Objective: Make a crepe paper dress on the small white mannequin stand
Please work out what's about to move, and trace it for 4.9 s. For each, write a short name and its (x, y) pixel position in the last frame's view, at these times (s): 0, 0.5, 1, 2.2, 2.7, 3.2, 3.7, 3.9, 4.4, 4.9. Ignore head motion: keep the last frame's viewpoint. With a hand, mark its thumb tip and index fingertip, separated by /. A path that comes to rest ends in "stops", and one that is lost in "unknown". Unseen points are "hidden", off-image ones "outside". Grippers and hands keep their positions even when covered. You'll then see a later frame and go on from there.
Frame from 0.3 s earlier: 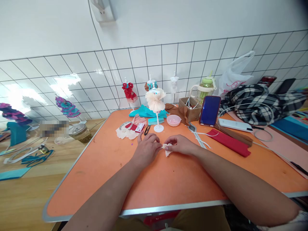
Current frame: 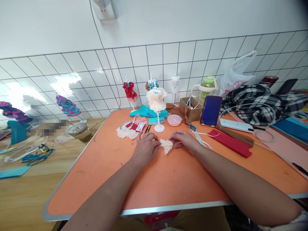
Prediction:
cream pleated crepe paper piece: (167, 146) (168, 147) (167, 145) (165, 143) (164, 141) (165, 142) (164, 140) (160, 133) (160, 131) (162, 134)
left hand: (160, 145)/(161, 147) (161, 146)/(162, 148) (160, 145)/(161, 148) (159, 145)/(160, 148) (158, 144)/(159, 146) (159, 144)/(159, 147) (159, 143)/(159, 146) (157, 138)/(157, 141) (158, 137)/(159, 141) (159, 139)/(160, 142)
right hand: (170, 137)/(169, 139) (166, 142)/(166, 141) (168, 139)/(167, 138) (176, 137)/(174, 132) (206, 136)/(203, 135) (198, 131)/(198, 131) (194, 125)/(196, 127) (171, 135)/(171, 137) (163, 141)/(164, 143) (161, 144)/(161, 145)

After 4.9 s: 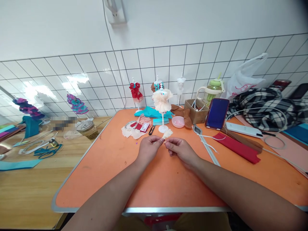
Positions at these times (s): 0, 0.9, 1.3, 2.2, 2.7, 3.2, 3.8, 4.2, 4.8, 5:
cream pleated crepe paper piece: (167, 134) (170, 136) (168, 135) (180, 159) (163, 131) (168, 134) (170, 136) (171, 135) (172, 139) (176, 152)
left hand: (164, 139)/(164, 142) (164, 139)/(166, 142) (163, 138)/(165, 142) (172, 157)/(173, 160) (163, 136)/(163, 139) (166, 139)/(167, 141) (168, 140)/(170, 144) (166, 140)/(169, 143) (163, 142)/(166, 145) (162, 153)/(168, 153)
right hand: (166, 144)/(165, 145) (167, 146)/(167, 145) (168, 145)/(165, 144) (176, 143)/(178, 143) (168, 143)/(167, 144) (168, 140)/(169, 143) (168, 141)/(168, 143) (168, 141)/(168, 143) (167, 146)/(166, 148) (170, 152)/(171, 150)

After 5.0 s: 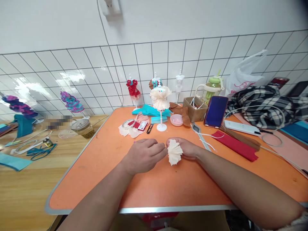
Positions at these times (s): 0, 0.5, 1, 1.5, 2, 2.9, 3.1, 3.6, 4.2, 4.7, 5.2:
cream pleated crepe paper piece: (174, 151) (177, 159) (180, 163) (179, 157) (185, 174) (168, 147) (168, 143) (165, 141) (169, 143) (168, 146) (170, 147)
left hand: (160, 153)/(166, 153) (165, 154)/(168, 155) (168, 157)/(172, 159) (169, 156)/(170, 156) (178, 173)/(182, 175) (165, 152)/(167, 157) (167, 147)/(167, 150) (166, 142)/(167, 145) (171, 145)/(172, 145) (170, 145)/(173, 148) (172, 147)/(173, 149)
right hand: (168, 151)/(169, 149) (173, 142)/(170, 152) (174, 159)/(170, 159) (176, 156)/(173, 154) (179, 168)/(176, 168) (173, 150)/(174, 154) (172, 147)/(173, 152) (174, 152)/(169, 135) (173, 139)/(173, 141) (172, 140)/(171, 140) (173, 143)/(171, 145)

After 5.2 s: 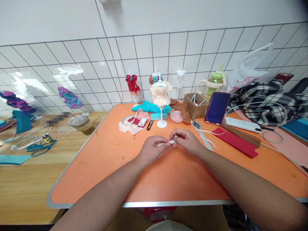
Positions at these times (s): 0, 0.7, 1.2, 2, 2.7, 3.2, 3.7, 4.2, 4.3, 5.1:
cream pleated crepe paper piece: (170, 143) (167, 141) (169, 137) (167, 138) (166, 137) (167, 138) (167, 139) (167, 137) (167, 139) (171, 140)
left hand: (172, 143)/(173, 146) (171, 144)/(171, 146) (167, 143)/(169, 143) (167, 145)/(166, 148) (167, 142)/(167, 143) (168, 143)/(167, 146) (171, 139)/(170, 144) (167, 136)/(171, 138) (167, 137)/(170, 140) (173, 143)/(173, 146)
right hand: (173, 139)/(172, 141) (173, 140)/(173, 142) (178, 138)/(172, 135) (175, 139)/(171, 140) (173, 139)/(173, 139) (176, 143)/(175, 143) (173, 139)/(173, 140) (175, 137)/(171, 128) (175, 137)/(171, 134) (173, 136)/(172, 136)

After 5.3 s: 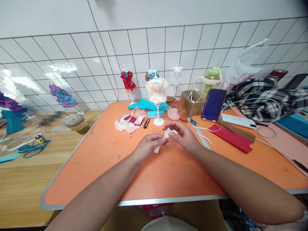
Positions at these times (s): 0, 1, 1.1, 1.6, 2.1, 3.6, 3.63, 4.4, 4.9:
cream pleated crepe paper piece: (166, 136) (166, 137) (167, 139) (161, 131) (161, 131) (156, 132) (155, 132) (160, 137) (157, 132)
left hand: (166, 139)/(168, 143) (166, 139)/(164, 143) (167, 140)/(164, 145) (161, 133)/(161, 138) (161, 134)/(162, 138) (156, 130)/(159, 131) (156, 130)/(159, 130) (162, 136)/(163, 137) (159, 132)/(159, 131)
right hand: (168, 134)/(166, 129) (170, 130)/(166, 127) (167, 132)/(165, 130) (167, 132)/(164, 123) (165, 132)/(162, 129) (160, 131)/(162, 133) (160, 131)/(160, 132) (163, 127)/(162, 126) (164, 127)/(161, 120)

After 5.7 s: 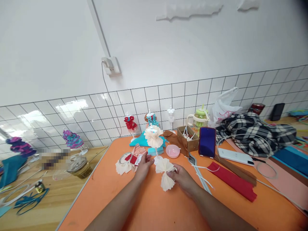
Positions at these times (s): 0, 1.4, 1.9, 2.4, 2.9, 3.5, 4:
cream pleated crepe paper piece: (166, 172) (197, 156) (172, 143) (170, 144) stops
white mannequin stand with cream dress: (154, 139) (155, 140) (164, 156) stops
left hand: (155, 159)/(150, 152) (155, 159)/(161, 165) (163, 164)/(169, 171) (163, 165)/(168, 172) (165, 166)/(169, 172) (163, 163)/(167, 169) (164, 165)/(168, 171)
right hand: (167, 173)/(165, 171) (197, 157)/(191, 143) (175, 143)/(174, 141) (173, 143)/(174, 143) (173, 143)/(175, 140) (171, 144)/(174, 141) (172, 142)/(173, 138)

